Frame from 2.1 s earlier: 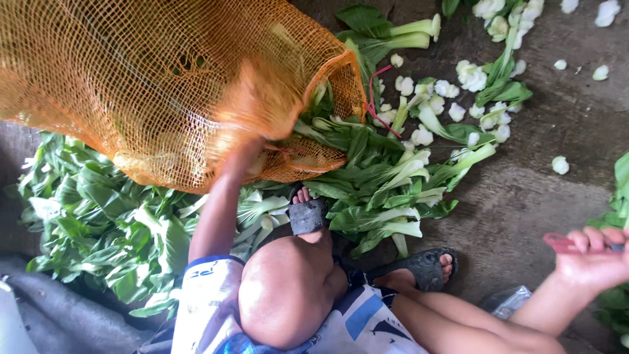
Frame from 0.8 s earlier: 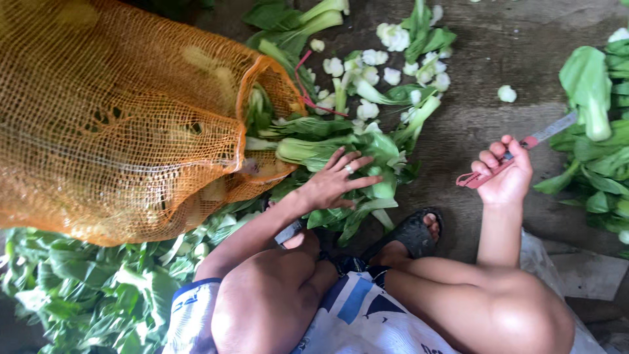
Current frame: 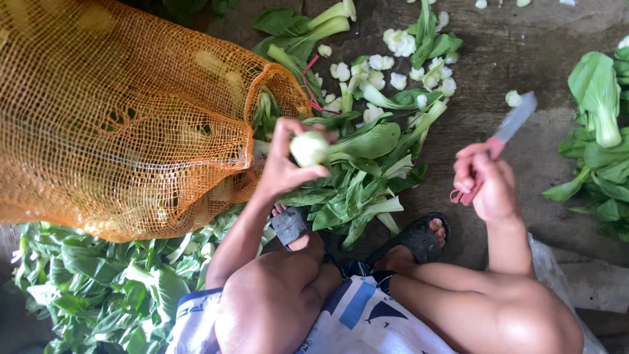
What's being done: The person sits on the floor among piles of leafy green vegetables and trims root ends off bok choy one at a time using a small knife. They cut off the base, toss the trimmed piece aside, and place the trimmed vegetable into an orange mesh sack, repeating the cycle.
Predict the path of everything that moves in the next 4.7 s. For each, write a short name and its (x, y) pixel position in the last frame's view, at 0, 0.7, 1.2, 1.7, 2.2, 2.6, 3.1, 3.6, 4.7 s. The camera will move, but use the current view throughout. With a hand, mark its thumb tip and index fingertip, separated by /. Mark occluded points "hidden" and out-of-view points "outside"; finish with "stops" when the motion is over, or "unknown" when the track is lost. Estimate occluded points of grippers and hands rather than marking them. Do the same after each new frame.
small knife with red handle: (494, 147) (391, 175) (414, 147) (410, 157) (509, 134) (501, 148) (396, 178) (406, 164) hidden
bok choy head: (310, 148) (370, 168) (373, 164) (404, 200) (450, 182) (455, 188) (400, 192) (409, 179) outside
bok choy head: (362, 146) (362, 146) (362, 146) (362, 146) (355, 153) (320, 151) (354, 167) (365, 174) outside
left hand: (329, 172)/(306, 132) (386, 187)/(366, 153) (380, 176)/(363, 134) (382, 170)/(385, 150) (329, 174)/(327, 145) (317, 171)/(307, 131) (374, 195)/(365, 147) (376, 203)/(369, 160) (295, 154)/(289, 139)
right hand: (478, 158)/(463, 157) (391, 174)/(411, 177) (419, 163)/(404, 166) (397, 172)/(406, 153) (496, 171)/(477, 145) (463, 203)/(463, 156) (389, 197)/(402, 175) (399, 189)/(414, 166) outside

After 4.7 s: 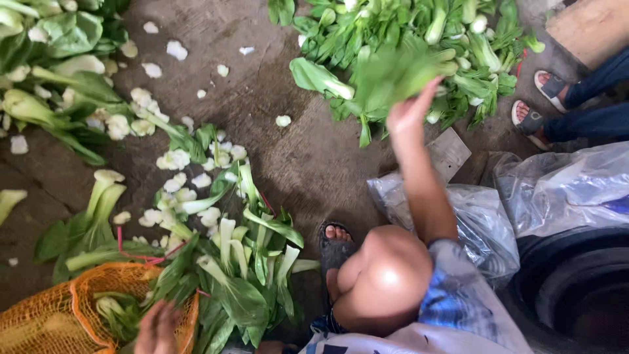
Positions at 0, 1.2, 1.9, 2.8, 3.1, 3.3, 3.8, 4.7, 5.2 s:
small knife with red handle: hidden (269, 118) (266, 129) (272, 140) (278, 148) (283, 154) (268, 169) (240, 236) (242, 199)
orange mesh sack: (84, 320) outside outside outside outside stops
bok choy head: hidden hidden hidden (136, 287) (171, 236) (183, 250) (185, 235) (230, 240) (241, 248)
bok choy head: hidden hidden hidden hidden (154, 204) (161, 217) stops
left hand: (167, 293)/(154, 286) outside outside (107, 321)/(99, 291) (159, 302)/(183, 260) (176, 324)/(193, 281) (202, 229)/(149, 218) (249, 251)/(218, 231) (256, 259)/(230, 233)
right hand: (443, 80)/(422, 63) (264, 117)/(266, 122) (261, 130)/(263, 135) (269, 143)/(266, 145) (273, 151)/(272, 154) (279, 160)/(277, 162) (268, 177)/(263, 181) (234, 217)/(246, 217) (241, 180)/(260, 190)

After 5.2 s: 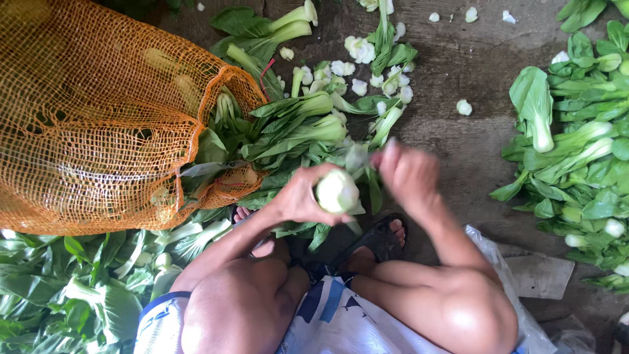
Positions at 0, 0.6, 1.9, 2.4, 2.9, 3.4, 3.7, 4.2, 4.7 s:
small knife with red handle: (374, 158) (378, 155) (504, 94) (371, 154) (362, 159) (393, 143) (373, 149) (405, 108) (426, 104)
large bok choy head: (311, 133) (311, 133) (320, 139) (322, 145) (320, 146) (326, 159) (334, 168) (377, 169) (402, 206)
left hand: (345, 217)/(346, 177) (344, 220)/(342, 177) (316, 152)/(311, 104) (341, 186)/(324, 112) (338, 187)/(334, 125) (337, 195)/(347, 142) (337, 201)/(350, 155) (360, 152)/(359, 116) (268, 156)/(274, 152)
right hand: (392, 145)/(393, 167) (389, 157)/(389, 165) (500, 81)/(496, 67) (370, 155)/(390, 153) (358, 160)/(387, 154) (404, 124)/(410, 143) (372, 147)/(393, 151) (374, 165)/(373, 139) (410, 186)/(394, 182)

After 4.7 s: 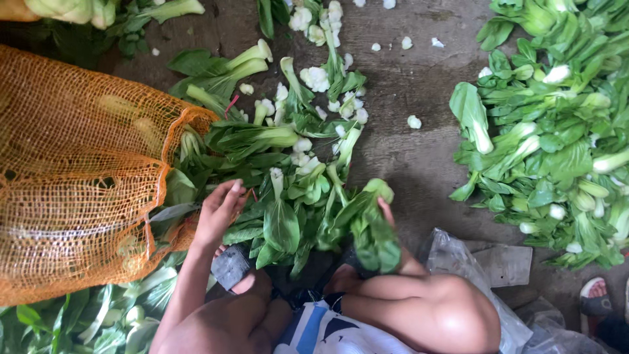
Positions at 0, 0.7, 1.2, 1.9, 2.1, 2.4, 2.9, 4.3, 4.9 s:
small knife with red handle: (375, 124) (403, 117) (347, 164) (343, 149) (348, 155) (389, 158) (443, 161) (371, 171) (320, 196)
orange mesh sack: (86, 177) (86, 177) (86, 177) (86, 177) (86, 177) (86, 177) outside (32, 171) (32, 171)
bok choy head: (265, 138) (274, 142) (290, 169) (300, 195) (300, 173) (358, 166) hidden hidden hidden
bok choy head: hidden hidden hidden hidden hidden hidden hidden (270, 164) (299, 189)
left hand: (236, 188)/(241, 183) (279, 156)/(273, 121) (312, 190)/(293, 151) (322, 217)/(307, 180) (317, 195)/(313, 166) (266, 146)/(265, 134) (132, 156)/(116, 154) (274, 156)/(255, 132) (320, 211)/(304, 181)
right hand: (374, 198)/(359, 197) (393, 115)/(379, 122) (350, 166)/(355, 165) (353, 145)/(355, 159) (348, 164)/(340, 161) (380, 146)/(374, 142) (458, 146)/(453, 149) (363, 172)/(355, 173) (324, 186)/(333, 190)

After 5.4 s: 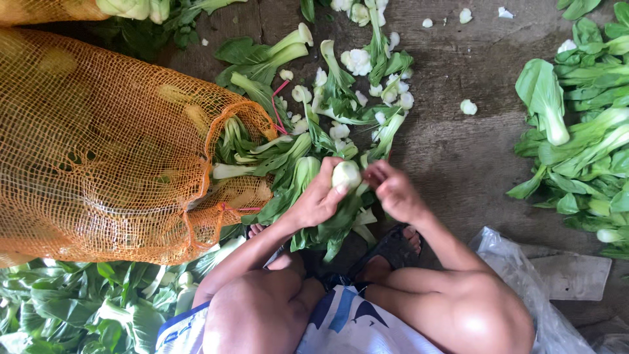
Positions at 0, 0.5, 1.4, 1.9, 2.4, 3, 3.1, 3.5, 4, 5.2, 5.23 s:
small knife with red handle: (371, 175) (419, 160) (586, 191) (366, 189) (351, 193) (373, 166) (390, 155) (363, 187) (383, 154) (430, 99) (421, 124)
bok choy head: (345, 181) (388, 189) hidden hidden hidden hidden hidden hidden hidden hidden hidden
bok choy head: (303, 177) (306, 174) (295, 182) (324, 185) (326, 181) (332, 196) (332, 194) (331, 184) (357, 187) hidden hidden
small bok choy head: (295, 152) (295, 152) (295, 152) (295, 152) (295, 152) (295, 152) (295, 152) (295, 152) (295, 152) (314, 158) (319, 159)
left hand: (352, 189)/(348, 165) (320, 207)/(318, 177) (305, 209)/(296, 159) (340, 213)/(323, 159) (340, 199)/(322, 163) (348, 209)/(326, 175) (349, 211)/(327, 175) (349, 204)/(327, 170) (353, 182)/(349, 159) (327, 172)/(318, 140) (334, 174)/(324, 142)
right hand: (372, 182)/(369, 177) (387, 189)/(394, 162) (601, 164)/(587, 145) (377, 174)/(376, 183) (363, 175)/(361, 189) (381, 158)/(386, 170) (391, 151)/(392, 169) (375, 173)/(373, 187) (378, 186)/(370, 169) (429, 124)/(420, 119) (414, 134)/(409, 128)

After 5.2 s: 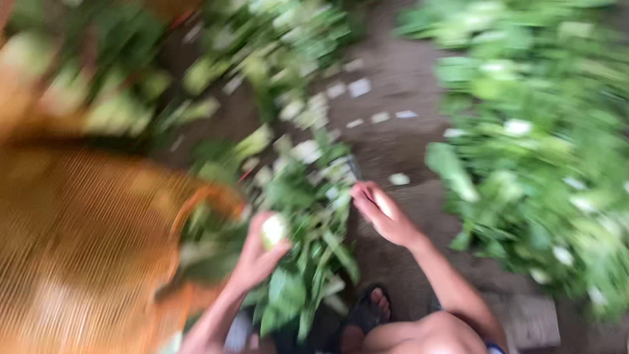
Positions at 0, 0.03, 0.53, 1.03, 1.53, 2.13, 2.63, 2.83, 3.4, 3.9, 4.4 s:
small knife with red handle: (358, 180) (354, 199) (323, 240) (333, 241) (525, 232) (379, 210) (371, 215) (373, 212) (371, 207) (368, 226) (366, 241)
orange mesh sack: (88, 246) (88, 246) (88, 246) (88, 246) (88, 246) (53, 256) (73, 257) (69, 266) (76, 245) (84, 246) (77, 257)
small bok choy head: (274, 234) (279, 235) (301, 243) (311, 255) hidden hidden hidden hidden hidden hidden hidden
bunch of bok choy: hidden hidden hidden hidden hidden hidden hidden hidden hidden (264, 224) (245, 228)
left hand: (286, 247)/(277, 220) (293, 247)/(282, 221) (315, 261)/(312, 238) (296, 248)/(308, 240) (297, 271)/(297, 257) (178, 226)/(167, 225) (98, 280)/(74, 269) (117, 290)/(96, 283) (92, 259)/(84, 256) (221, 242)/(224, 238) (224, 317)/(229, 305)
right hand: (360, 198)/(354, 195) (351, 206)/(347, 203) (322, 247)/(338, 237) (334, 261)/(324, 235) (535, 220)/(525, 223) (374, 209)/(369, 211) (367, 215)/(361, 218) (369, 212)/(363, 215) (368, 207)/(360, 211) (364, 230)/(357, 234) (362, 241)/(356, 245)

